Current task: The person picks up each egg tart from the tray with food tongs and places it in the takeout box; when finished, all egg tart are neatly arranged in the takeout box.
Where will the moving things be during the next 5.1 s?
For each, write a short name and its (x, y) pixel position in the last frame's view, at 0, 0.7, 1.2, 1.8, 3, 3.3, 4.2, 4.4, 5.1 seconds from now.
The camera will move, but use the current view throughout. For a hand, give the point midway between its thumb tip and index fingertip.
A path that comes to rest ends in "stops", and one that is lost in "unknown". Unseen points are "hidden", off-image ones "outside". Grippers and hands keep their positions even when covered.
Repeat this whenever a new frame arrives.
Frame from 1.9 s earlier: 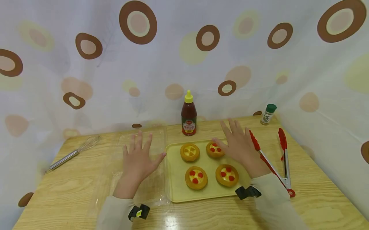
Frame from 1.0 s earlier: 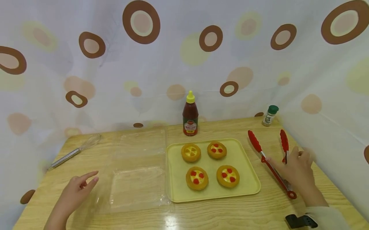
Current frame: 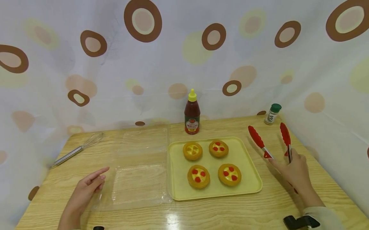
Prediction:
red-tipped metal tongs: (278, 157) (243, 142) (219, 150) (214, 150) (164, 159) (152, 166) (147, 169) (148, 169) (150, 168)
egg tart with yellow topping: (193, 151) (193, 151) (193, 151) (192, 151) (138, 162) (128, 171) (125, 173) stops
right hand: (277, 155) (247, 140) (224, 146) (219, 149) (174, 155) (160, 164) (154, 167) (155, 167) (157, 164)

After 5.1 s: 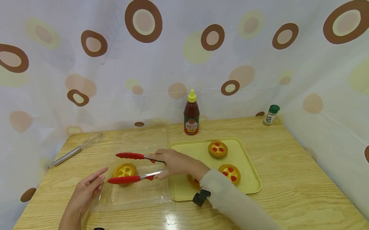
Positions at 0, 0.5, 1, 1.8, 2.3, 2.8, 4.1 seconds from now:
red-tipped metal tongs: (150, 167) (175, 154) (224, 141) (246, 150) (246, 152) (246, 153) (211, 145)
egg tart with red berries: (217, 149) (217, 149) (217, 149) (217, 149) (217, 149) (218, 149) (180, 144)
right hand: (157, 165) (183, 152) (228, 141) (250, 148) (249, 150) (250, 151) (217, 145)

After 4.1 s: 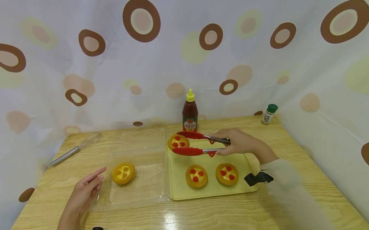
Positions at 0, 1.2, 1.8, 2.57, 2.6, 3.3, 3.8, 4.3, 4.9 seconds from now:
red-tipped metal tongs: (210, 144) (169, 163) (169, 163) (173, 163) (173, 163) (206, 156) (229, 169) (227, 175) (227, 175)
egg tart with red berries: (178, 143) (145, 168) stops
right hand: (215, 144) (176, 161) (175, 161) (180, 161) (181, 161) (212, 154) (235, 167) (233, 172) (232, 172)

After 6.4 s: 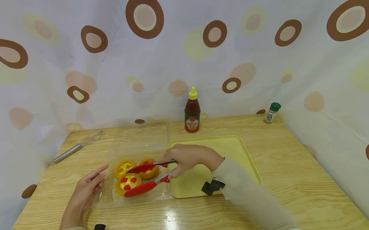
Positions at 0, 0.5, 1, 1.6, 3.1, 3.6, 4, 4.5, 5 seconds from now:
red-tipped metal tongs: (160, 172) (151, 175) (148, 177) (149, 175) (234, 162) (259, 175) (263, 181) (263, 181) (257, 175)
egg tart with red berries: (129, 183) (123, 188) stops
egg tart with red berries: (233, 173) (233, 173) (233, 173) (233, 173) (233, 173) (233, 173) (233, 173) (234, 171) (228, 166)
right hand: (169, 167) (159, 171) (156, 172) (158, 170) (239, 161) (264, 173) (268, 180) (268, 181) (263, 175)

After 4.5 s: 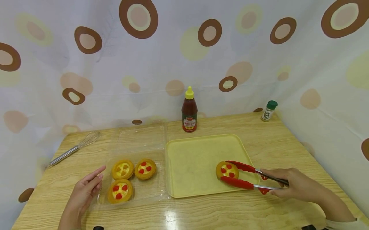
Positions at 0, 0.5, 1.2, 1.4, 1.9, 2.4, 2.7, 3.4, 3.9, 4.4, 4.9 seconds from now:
red-tipped metal tongs: (260, 180) (254, 173) (210, 163) (197, 165) (176, 169) (173, 172) (172, 173) (171, 172) (174, 168) (185, 161) (216, 159)
egg tart with red berries: (227, 171) (221, 166) (175, 163) (163, 170) (148, 181) (149, 184) (149, 186) (149, 185) (152, 186) stops
right hand: (265, 179) (260, 174) (218, 162) (205, 163) (184, 165) (180, 167) (178, 168) (179, 166) (181, 164) (192, 158) (223, 158)

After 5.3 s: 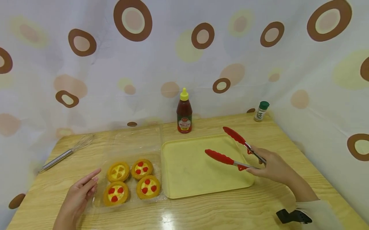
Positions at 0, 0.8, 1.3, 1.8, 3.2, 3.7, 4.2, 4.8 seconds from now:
red-tipped metal tongs: (243, 155) (262, 149) (263, 150) hidden (262, 151) stops
clear plastic hinged takeout box: (131, 168) (131, 168) (131, 168) (131, 168) (131, 167) (128, 165) (126, 176) (128, 179)
left hand: (107, 171) (107, 171) (107, 171) (108, 170) (109, 170) (108, 171) (96, 167) (96, 187)
right hand: (249, 155) (263, 145) (263, 150) unknown

